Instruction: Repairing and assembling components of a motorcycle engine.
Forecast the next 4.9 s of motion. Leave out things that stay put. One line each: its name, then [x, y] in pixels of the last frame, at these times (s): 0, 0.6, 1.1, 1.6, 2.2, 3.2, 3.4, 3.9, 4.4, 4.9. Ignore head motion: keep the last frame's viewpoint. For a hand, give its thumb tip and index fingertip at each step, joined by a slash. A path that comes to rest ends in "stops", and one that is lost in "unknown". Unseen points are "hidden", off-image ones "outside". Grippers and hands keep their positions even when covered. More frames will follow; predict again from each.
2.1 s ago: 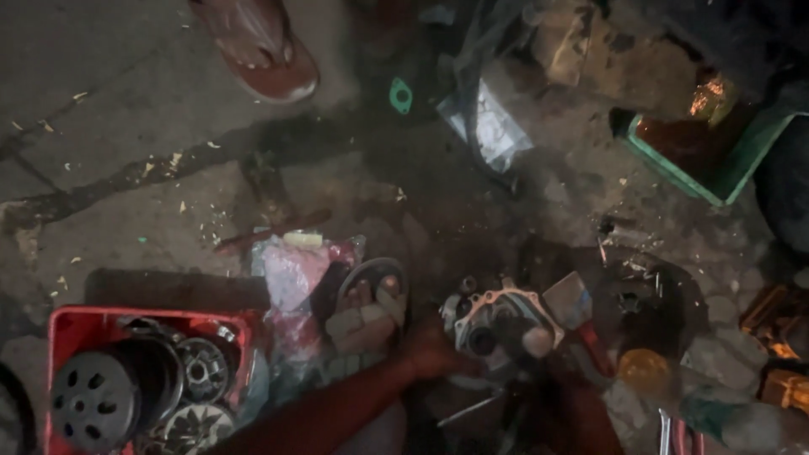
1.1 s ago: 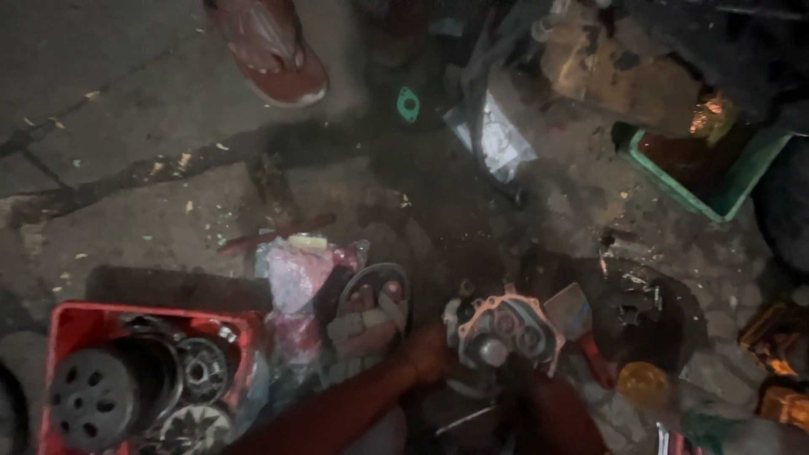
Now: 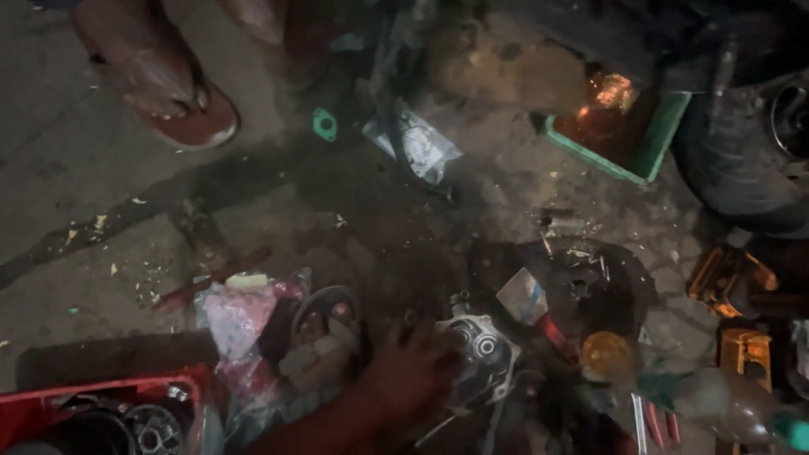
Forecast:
aluminium gearbox cover with bearings: [470, 360] [459, 339] [464, 332] [466, 346] [465, 358] [464, 349] [462, 346] [464, 344] [465, 348] [458, 343]
left hand: [449, 410]/[464, 361] [433, 391]/[433, 356] [439, 376]/[435, 334] [446, 349]/[410, 300] [438, 352]/[412, 307] [430, 369]/[397, 314] [432, 361]/[406, 322] [437, 346]/[416, 328] [437, 352]/[409, 319] [425, 366]/[394, 318]

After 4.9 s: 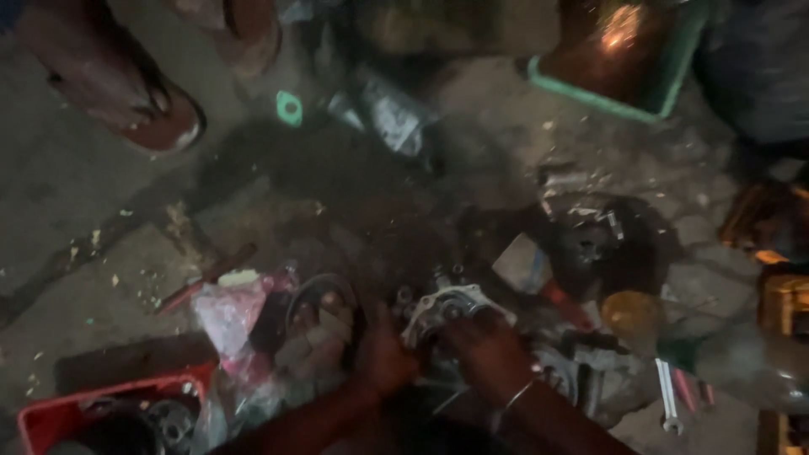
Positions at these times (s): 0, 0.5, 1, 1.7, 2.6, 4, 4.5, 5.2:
steel-headed hammer: [597, 372] [597, 372] [619, 380] [498, 356] [482, 349] [484, 352] [489, 339] [471, 328]
left hand: [424, 359]/[391, 311] [434, 335]/[403, 309] [435, 327]/[406, 297] [441, 331]/[411, 301] [435, 325]/[407, 299] [443, 335]/[410, 298] [447, 333]/[409, 298] [449, 335]/[413, 292]
right hand: [463, 355]/[445, 337] [585, 439]/[597, 415] [615, 429]/[618, 409] [501, 400]/[502, 358] [489, 389]/[493, 371] [493, 390]/[499, 357] [495, 380]/[498, 350] [495, 397]/[494, 365]

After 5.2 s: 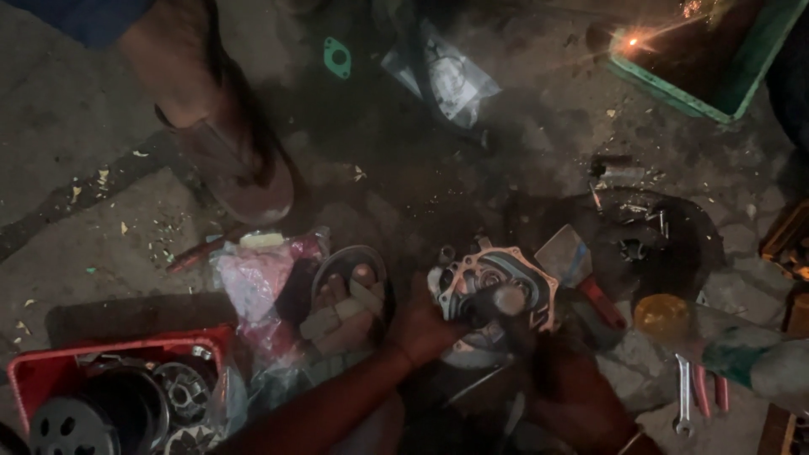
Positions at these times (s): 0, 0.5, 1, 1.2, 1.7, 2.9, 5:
steel-headed hammer: [512, 315] [527, 333] [523, 336] [521, 334] [518, 343] [523, 354] hidden
left hand: [484, 319]/[446, 272] [467, 306]/[439, 280] [467, 310]/[434, 275] [470, 311]/[434, 283] stops

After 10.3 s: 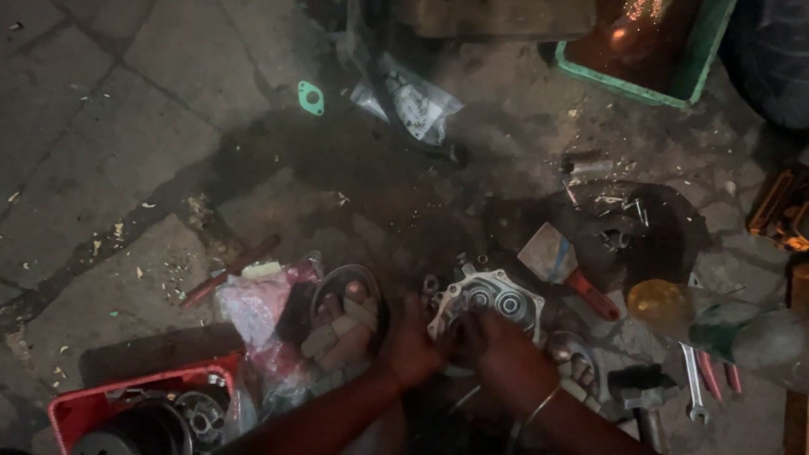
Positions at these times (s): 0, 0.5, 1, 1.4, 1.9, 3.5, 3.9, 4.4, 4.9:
steel-headed hammer: [643, 397] [643, 397] [643, 397] [643, 397] [643, 397] [643, 397] [643, 397] [649, 398] [591, 363]
black rubber oil seal: [458, 334] [458, 334] [459, 334] [463, 337] [467, 334] [469, 325] [468, 327] [468, 319] [464, 318]
aluminium gearbox cover with bearings: [485, 321] [483, 326] [488, 321] [501, 331] [501, 328] [498, 316] [496, 313] [495, 311] [495, 307]
left hand: [458, 337]/[433, 306] [452, 331]/[428, 294] [451, 334]/[423, 296] [452, 345]/[424, 304] [459, 329]/[422, 289] [456, 328]/[429, 291] [461, 324]/[438, 299] [463, 316]/[428, 281] [464, 312]/[425, 282]
right hand: [474, 352]/[466, 322] [481, 379]/[473, 348] [483, 347]/[476, 333] [486, 352]/[472, 329] [564, 394]/[558, 364] [489, 345]/[465, 308] [477, 349]/[469, 306] [650, 390]/[666, 379] unknown

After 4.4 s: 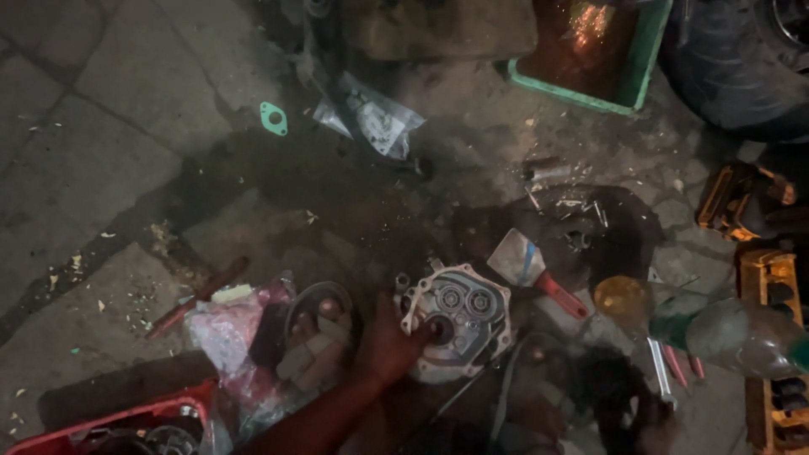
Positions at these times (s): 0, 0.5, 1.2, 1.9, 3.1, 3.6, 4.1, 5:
steel-headed hammer: [614, 392] [560, 365] [462, 316] [468, 311] hidden hidden hidden hidden
black rubber oil seal: [439, 330] [435, 329] [435, 326] [437, 323] hidden hidden hidden [452, 285]
aluminium gearbox cover with bearings: [459, 322] [454, 320] [453, 317] [455, 313] [452, 316] [444, 309] [472, 310] [442, 320]
left hand: [433, 327]/[398, 294] [435, 323]/[396, 296] [436, 326]/[397, 294] [434, 321]/[401, 290] [443, 341]/[436, 325] [419, 317]/[412, 304] [459, 305]/[456, 274] [432, 275]/[454, 280]

